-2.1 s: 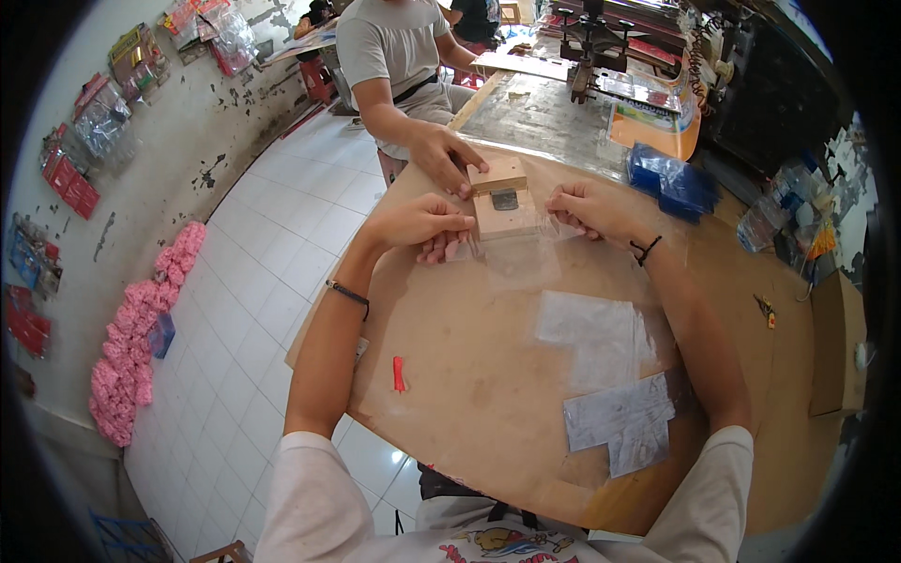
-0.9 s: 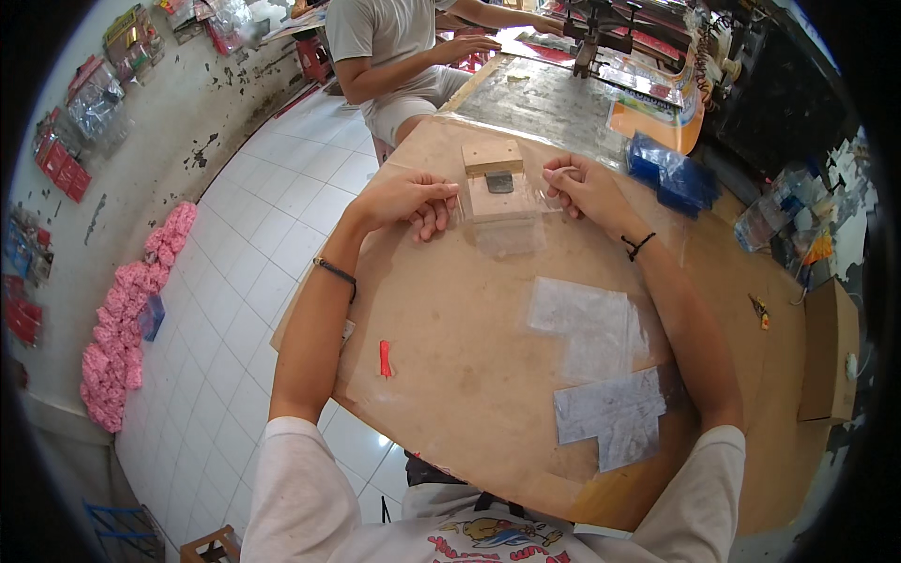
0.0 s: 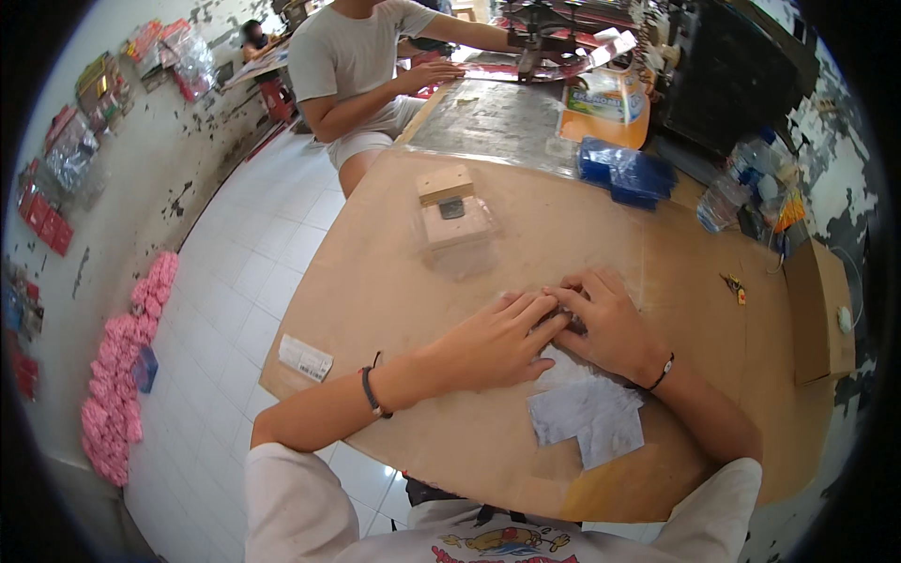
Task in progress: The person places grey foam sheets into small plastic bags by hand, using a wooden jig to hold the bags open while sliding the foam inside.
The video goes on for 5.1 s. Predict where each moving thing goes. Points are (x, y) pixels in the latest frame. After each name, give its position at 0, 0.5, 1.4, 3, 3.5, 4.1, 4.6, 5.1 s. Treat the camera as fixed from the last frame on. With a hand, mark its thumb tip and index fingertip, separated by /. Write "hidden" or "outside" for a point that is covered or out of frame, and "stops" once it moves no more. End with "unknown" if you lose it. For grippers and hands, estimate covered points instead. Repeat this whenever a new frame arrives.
stack of translucent T-shaped plastic sheets: (566, 352) (575, 347) (570, 345) (570, 348) (570, 348) (579, 331) (563, 327) (550, 336)
left hand: (545, 363)/(563, 316) (546, 359)/(557, 315) (551, 361)/(557, 283) (542, 359)/(548, 331) (549, 349)/(538, 330) (550, 346)/(548, 332) (515, 296)/(515, 286) (494, 296)/(494, 289)
right hand: (558, 333)/(555, 296) (556, 331)/(557, 303) (562, 316)/(562, 304) (563, 315)/(559, 309) (564, 322)/(559, 315) (615, 145)/(628, 171) (522, 259)/(543, 263) (517, 294)/(538, 286)

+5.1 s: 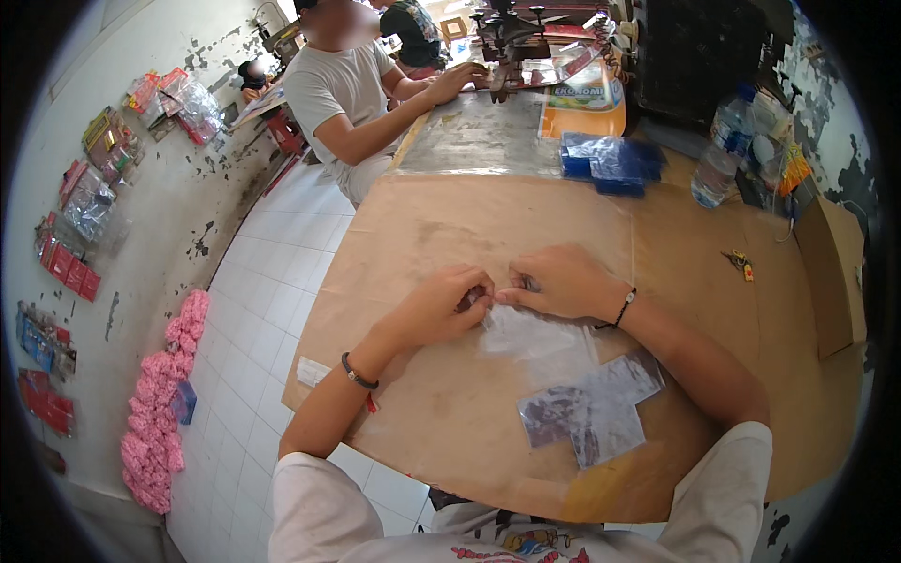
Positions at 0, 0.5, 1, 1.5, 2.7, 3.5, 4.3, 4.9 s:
clear T-shaped plastic sheet: (524, 318) (497, 316) (489, 310) (442, 278) (436, 259) stops
stack of translucent T-shaped plastic sheets: (542, 339) (527, 334) (512, 330) stops
left hand: (484, 306)/(485, 298) (458, 294)/(460, 288) (452, 290)/(444, 292) (404, 260)/(390, 282) (393, 244)/(382, 265) (396, 248)/(387, 265) (392, 235)/(392, 243) (416, 227)/(411, 225)
right hand: (506, 301)/(529, 290) (508, 288)/(529, 281) (507, 288)/(525, 280) (487, 224)/(511, 241) (484, 208)/(495, 224) (485, 203)/(496, 218) (488, 200)/(503, 205) (511, 330)/(508, 292)

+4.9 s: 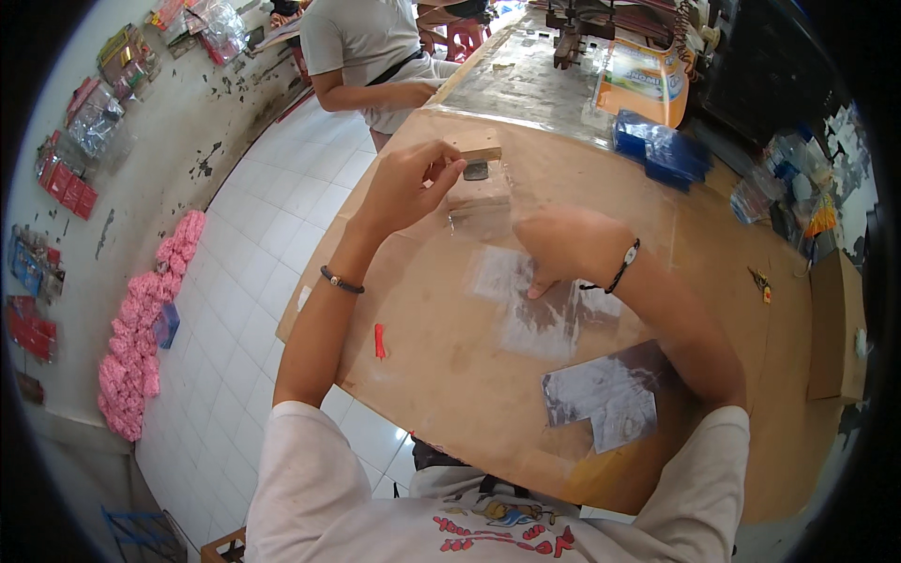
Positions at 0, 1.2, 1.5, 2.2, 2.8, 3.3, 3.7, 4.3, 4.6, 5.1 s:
stack of translucent T-shaped plastic sheets: (542, 298) (535, 301) (535, 302) (549, 311) (536, 321) (528, 326) (528, 325) (523, 335) (527, 335) (526, 327)
left hand: (461, 164)/(454, 162) (465, 322)/(463, 315) (464, 325)/(462, 318) (464, 326)/(463, 318) (467, 311)/(448, 305) (473, 312)/(487, 272) (476, 314)/(484, 272) (194, 389)/(332, 475) (305, 269)/(331, 422) (516, 257)/(502, 258)
right hand: (539, 292)/(542, 253) (536, 269)/(526, 259) (524, 260)/(523, 254) (527, 290)/(526, 277) (593, 224)/(579, 222) (514, 312)/(521, 269) (512, 312)/(527, 284) (505, 309)/(521, 289) (514, 311)/(529, 290) (525, 294)/(525, 273)

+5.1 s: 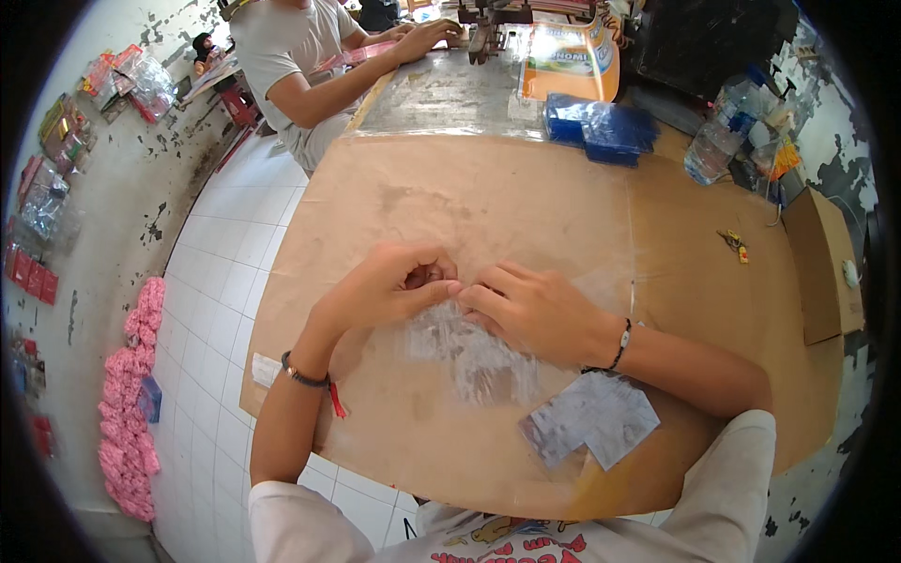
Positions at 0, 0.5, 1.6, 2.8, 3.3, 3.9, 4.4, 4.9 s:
clear T-shaped plastic sheet: hidden (576, 282) (409, 278) (410, 242) stops
stack of translucent T-shaped plastic sheets: (487, 352) (497, 338) (516, 369) stops
left hand: (458, 285)/(444, 288) (453, 313)/(454, 304) (363, 239)/(348, 270) (352, 225)/(347, 255) (352, 227)/(348, 255) (352, 229)/(349, 255) (350, 228)/(355, 246) (340, 227)/(347, 236)
right hand: (477, 320)/(472, 299) (571, 186)/(555, 190) (453, 229)/(488, 241) (459, 194)/(478, 211) (453, 189)/(471, 209) (454, 188)/(472, 206) (454, 185)/(467, 206) (455, 194)/(473, 209)

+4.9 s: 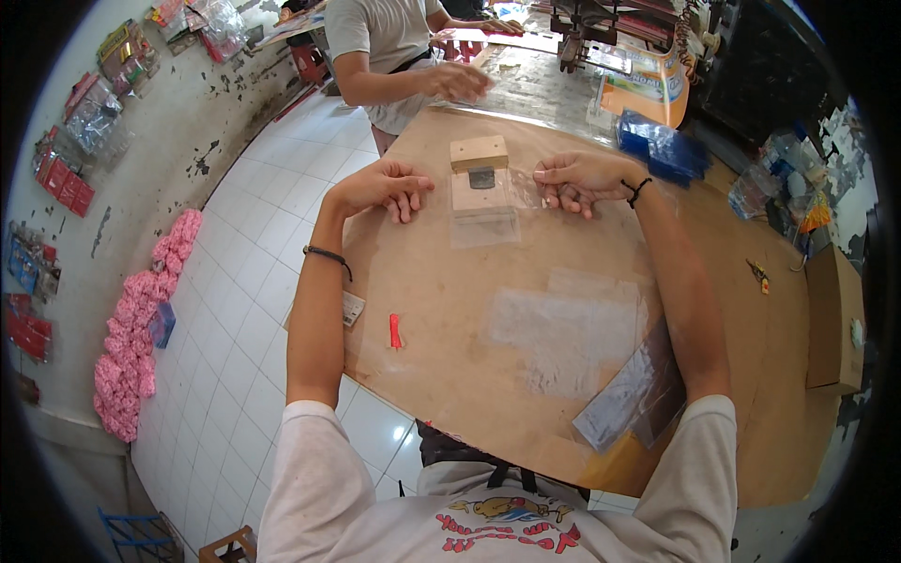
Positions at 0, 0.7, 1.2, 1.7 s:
clear T-shaped plastic sheet: hidden (595, 317) (534, 233) (484, 213)
left hand: (425, 180)/(428, 190) (418, 162)/(414, 163) (476, 177)/(477, 193) (440, 177)/(435, 182)
right hand: (537, 174)/(548, 191) (587, 306)/(584, 268) (511, 195)/(519, 201) (504, 201)/(515, 203)

